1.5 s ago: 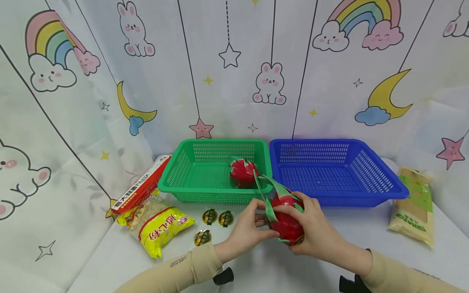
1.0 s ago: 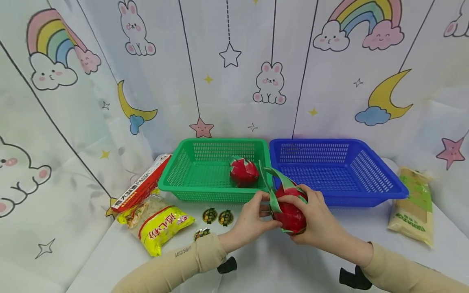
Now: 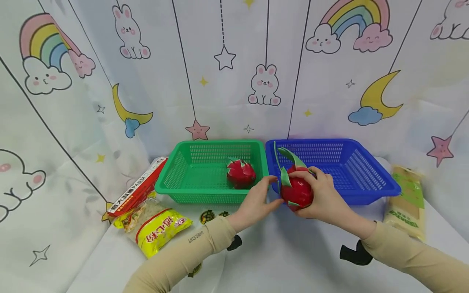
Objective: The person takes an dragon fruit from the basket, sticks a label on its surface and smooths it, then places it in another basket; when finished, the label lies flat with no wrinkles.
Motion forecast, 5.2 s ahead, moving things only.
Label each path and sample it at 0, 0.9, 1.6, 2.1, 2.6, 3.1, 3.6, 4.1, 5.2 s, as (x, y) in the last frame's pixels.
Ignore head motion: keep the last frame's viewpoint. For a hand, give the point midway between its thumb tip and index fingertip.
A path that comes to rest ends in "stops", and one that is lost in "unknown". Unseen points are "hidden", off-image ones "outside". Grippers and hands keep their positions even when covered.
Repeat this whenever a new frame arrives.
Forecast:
red dragon fruit with a round label: (298, 189) (307, 176) (307, 169) (305, 166) (304, 166) (301, 166) (297, 167) (295, 171) (292, 173)
left hand: (282, 190) (290, 198) stops
right hand: (297, 196) (306, 179) (306, 169) (302, 164) (302, 165) (297, 165) (291, 166) (289, 172) (286, 174)

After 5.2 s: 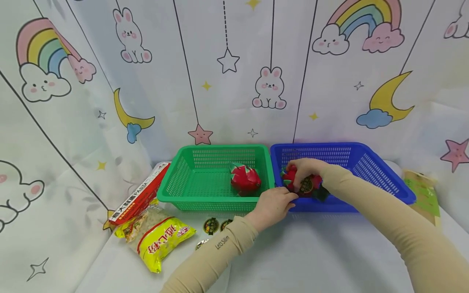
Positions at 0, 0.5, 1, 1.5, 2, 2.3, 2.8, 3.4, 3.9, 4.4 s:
red dragon fruit with a round label: (299, 180) (299, 181) (298, 181) (300, 181) (303, 182) (306, 183) (309, 183) stops
right hand: (292, 181) (292, 182) (292, 184) (293, 183) (295, 180) (302, 176) (308, 176) (310, 175) (311, 168) (309, 165)

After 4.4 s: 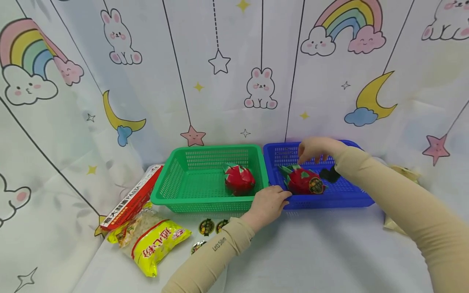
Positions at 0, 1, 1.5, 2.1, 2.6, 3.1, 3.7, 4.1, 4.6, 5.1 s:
left hand: (292, 200) (292, 200) (290, 203) (263, 218) (240, 229) (230, 229) (218, 214) (217, 202) (218, 190) (221, 183)
right hand: (301, 163) (307, 174) (302, 192) (299, 210) (291, 219) (281, 226) (267, 219) (260, 209) (255, 203) (254, 202)

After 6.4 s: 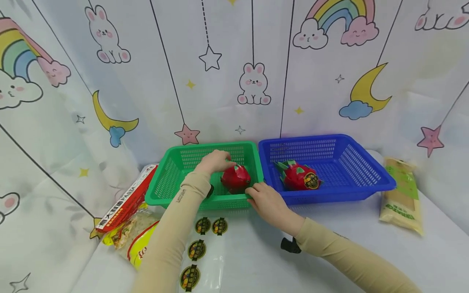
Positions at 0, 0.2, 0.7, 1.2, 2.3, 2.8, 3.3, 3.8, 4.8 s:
red dragon fruit with green tips: (235, 177) (235, 177) (236, 177) (236, 178) (232, 175) (236, 168) (232, 169) (229, 169) (230, 186)
left hand: (235, 163) (238, 162) (244, 161) (249, 175) (238, 175) (239, 169) (236, 170) (232, 170) (234, 190)

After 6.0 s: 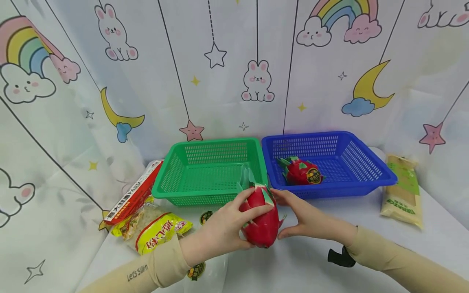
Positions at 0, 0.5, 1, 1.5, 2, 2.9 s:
red dragon fruit with green tips: (259, 217) (266, 237) (272, 247) (272, 250) (273, 249) hidden
left hand: (265, 228) (273, 249) (276, 261) stops
right hand: (275, 213) (279, 232) (282, 242) stops

